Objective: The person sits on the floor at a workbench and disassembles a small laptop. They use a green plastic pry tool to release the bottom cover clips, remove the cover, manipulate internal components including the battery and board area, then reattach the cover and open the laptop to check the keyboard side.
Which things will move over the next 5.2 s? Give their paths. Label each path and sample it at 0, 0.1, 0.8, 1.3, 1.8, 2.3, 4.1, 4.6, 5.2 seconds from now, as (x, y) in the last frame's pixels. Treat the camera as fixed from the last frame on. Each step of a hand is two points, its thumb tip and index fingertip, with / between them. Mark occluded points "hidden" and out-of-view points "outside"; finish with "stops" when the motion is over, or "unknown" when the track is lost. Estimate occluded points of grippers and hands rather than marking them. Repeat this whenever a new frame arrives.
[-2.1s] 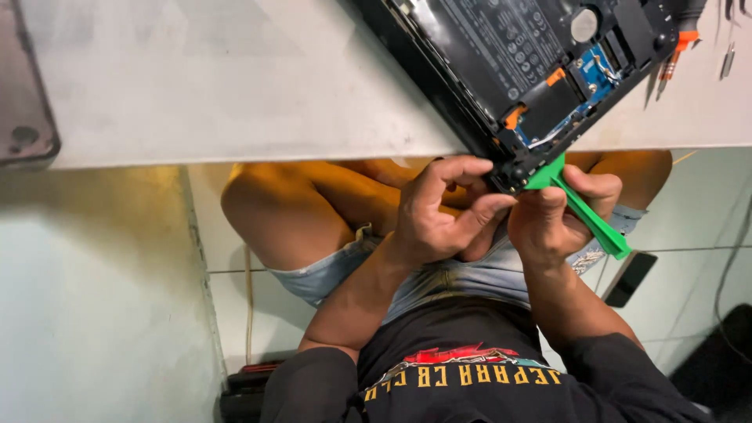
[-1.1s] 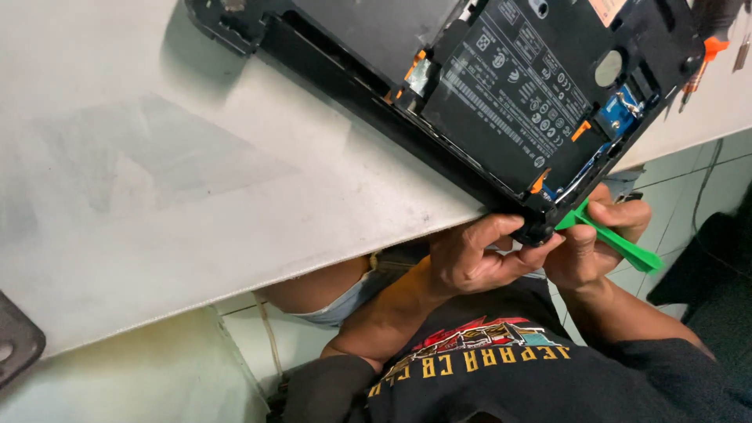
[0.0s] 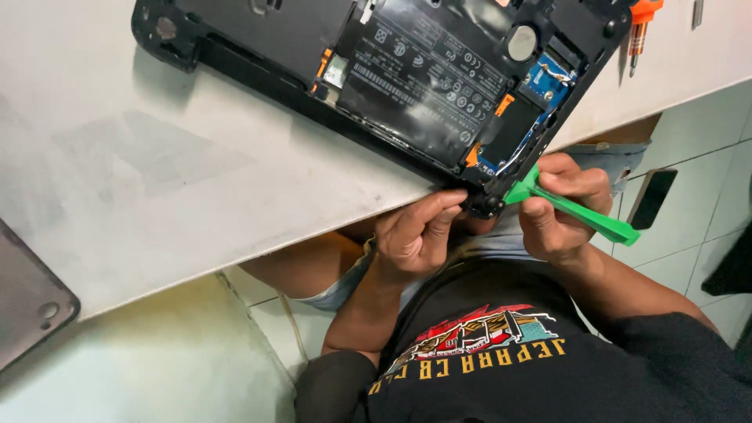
small black laptop: (405, 53) (404, 49) (416, 33) (372, 19) outside (375, 12) (325, 39) (330, 51) (336, 65)
green plastic pry tool: (572, 209) (572, 209) (558, 204) (552, 218) (564, 219) (570, 209) (599, 95) hidden hidden
left hand: (454, 206)/(462, 194) (453, 207)/(461, 197) (467, 236)/(463, 209) (620, 18)/outside outside outside outside unknown
right hand: (533, 203)/(555, 185) (529, 205)/(550, 184) (512, 203)/(519, 176) (498, 214)/(508, 189) (508, 213)/(520, 190) (514, 208)/(524, 184) (567, 102)/(602, 53) (575, 107)/(609, 51) (576, 90)/(589, 70)

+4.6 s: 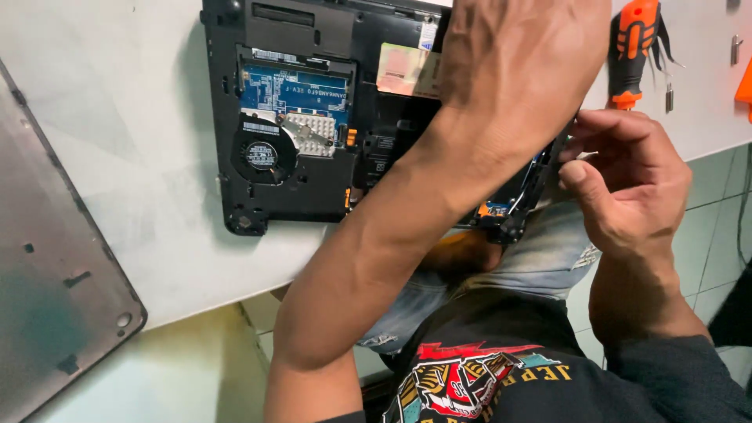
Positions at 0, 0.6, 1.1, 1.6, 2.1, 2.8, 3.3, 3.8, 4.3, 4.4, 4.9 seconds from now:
small black laptop: (373, 114) (377, 125) (369, 122) (362, 119) (378, 122) (393, 123) (383, 126) (394, 126) (396, 126) (396, 125) (374, 124)
right hand: (566, 160)/(592, 116) (567, 142)/(578, 127) (565, 128)/(568, 130) (570, 123)/(564, 121) (593, 121)/(585, 118) (582, 124)/(575, 123) (572, 127)/(574, 126) (586, 129)/(586, 122) (592, 119)/(594, 116) (595, 121)/(593, 117) (568, 157)/(590, 137)

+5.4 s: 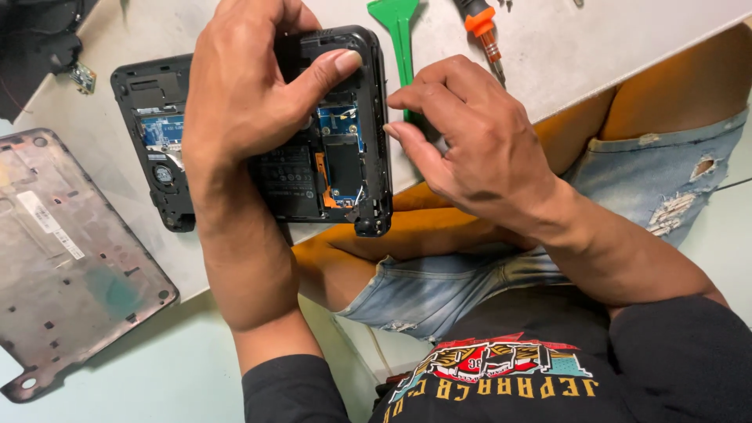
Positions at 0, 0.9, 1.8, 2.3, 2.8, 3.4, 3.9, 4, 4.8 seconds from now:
small black laptop: (259, 141) (263, 139) (261, 143) (258, 152) (265, 166) (281, 215) (327, 216) (329, 227) (294, 259)
left hand: (350, 56)/(306, 35) (352, 62)/(308, 39) (355, 60)/(318, 46) (331, 58)/(330, 62) unknown
right hand: (394, 121)/(396, 101) (400, 96)/(391, 91) (397, 93)/(391, 91) (375, 88)/(377, 48) (382, 112)/(394, 92) (431, 284)/(433, 253) (382, 411)/(388, 406) (385, 409)/(394, 403) outside/(376, 383)

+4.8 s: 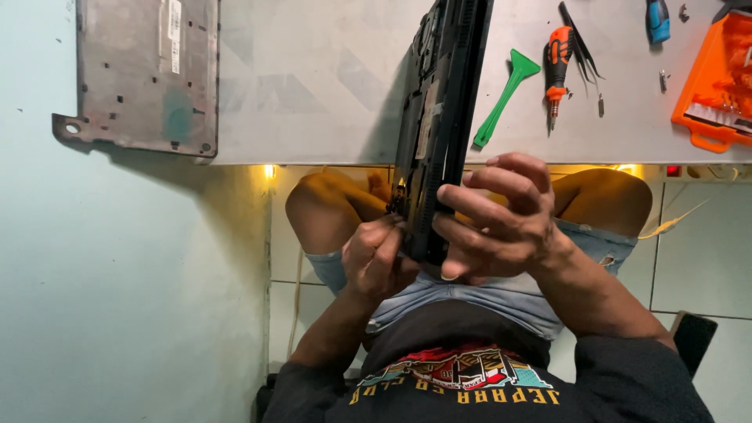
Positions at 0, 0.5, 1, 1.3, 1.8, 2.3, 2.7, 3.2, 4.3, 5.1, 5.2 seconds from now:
small black laptop: (437, 120) (418, 115) (430, 117) (443, 117) (444, 128) (410, 148) (389, 132) (385, 136) (397, 152) (389, 144) (388, 143)
left hand: (419, 269)/(405, 229) (403, 242)/(390, 227) (422, 262)/(408, 228) (432, 261)/(424, 228) (411, 274)/(404, 236) (320, 250)/(323, 211) (299, 208)/(284, 166) (290, 216)/(274, 166) (308, 236)/(291, 188) (308, 232)/(294, 182) (309, 232)/(294, 182)
right hand: (446, 280)/(436, 228) (429, 213)/(424, 185) (460, 148)/(466, 65) (496, 95)/outside (522, 52)/outside (532, 140)/(549, 111) (504, 162)/(525, 145) (500, 185)/(521, 168) (519, 191)/(532, 165) (395, 217)/(384, 192) (393, 217)/(386, 194)

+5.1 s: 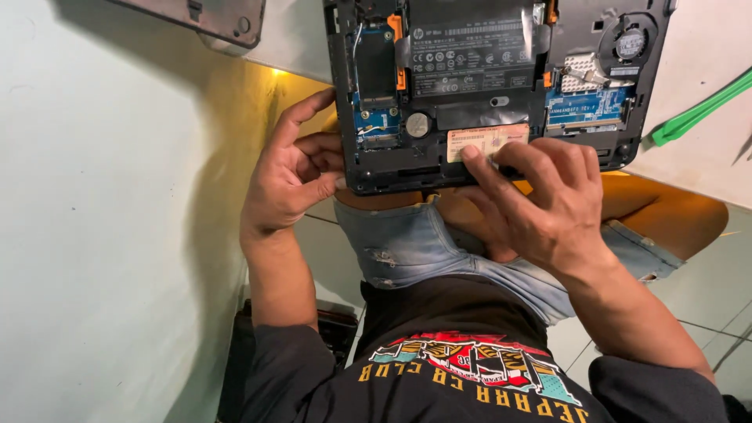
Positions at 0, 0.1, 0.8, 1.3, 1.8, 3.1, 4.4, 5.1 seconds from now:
small black laptop: (488, 80) (489, 78) (493, 79) (498, 73) (494, 71) (493, 85) (467, 92) (448, 98)
left hand: (343, 177)/(327, 95) (344, 178)/(327, 95) (349, 180)/(333, 99) (345, 180)/(331, 102) (341, 182)/(325, 109) (342, 184)/(330, 113) (339, 183)/(322, 113) (330, 185)/(318, 125)
right hand: (464, 184)/(469, 153) (463, 184)/(471, 156) (481, 137)/(472, 127) (468, 142)/(462, 130) (481, 137)/(488, 125) (434, 183)/(473, 152) (462, 204)/(494, 143) (569, 200)/(582, 158)

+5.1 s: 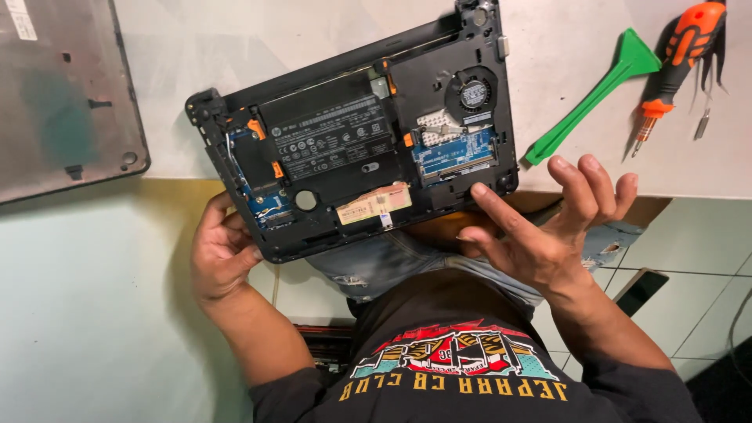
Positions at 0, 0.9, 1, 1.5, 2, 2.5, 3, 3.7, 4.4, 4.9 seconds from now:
small black laptop: (362, 139) (358, 140) (359, 140) (363, 145) (356, 158) (359, 166) (358, 167) (371, 156) (363, 152) (348, 165)
left hand: (263, 249)/(246, 192) (259, 249)/(250, 211) (259, 249)/(250, 211) (268, 254)/(261, 220) (258, 250)/(262, 226) (258, 234)/(267, 215) (245, 215)/(263, 202) (253, 251)/(265, 209) (261, 248)/(268, 219) (217, 235)/(233, 210)
right hand: (463, 236)/(475, 190) (492, 203)/(518, 168) (497, 202)/(522, 164) (493, 185)/(503, 150) (489, 176)/(504, 146) (492, 181)/(509, 151) (493, 185)/(512, 154) (500, 180)/(516, 151) (495, 169)/(517, 131) (499, 207)/(521, 133)

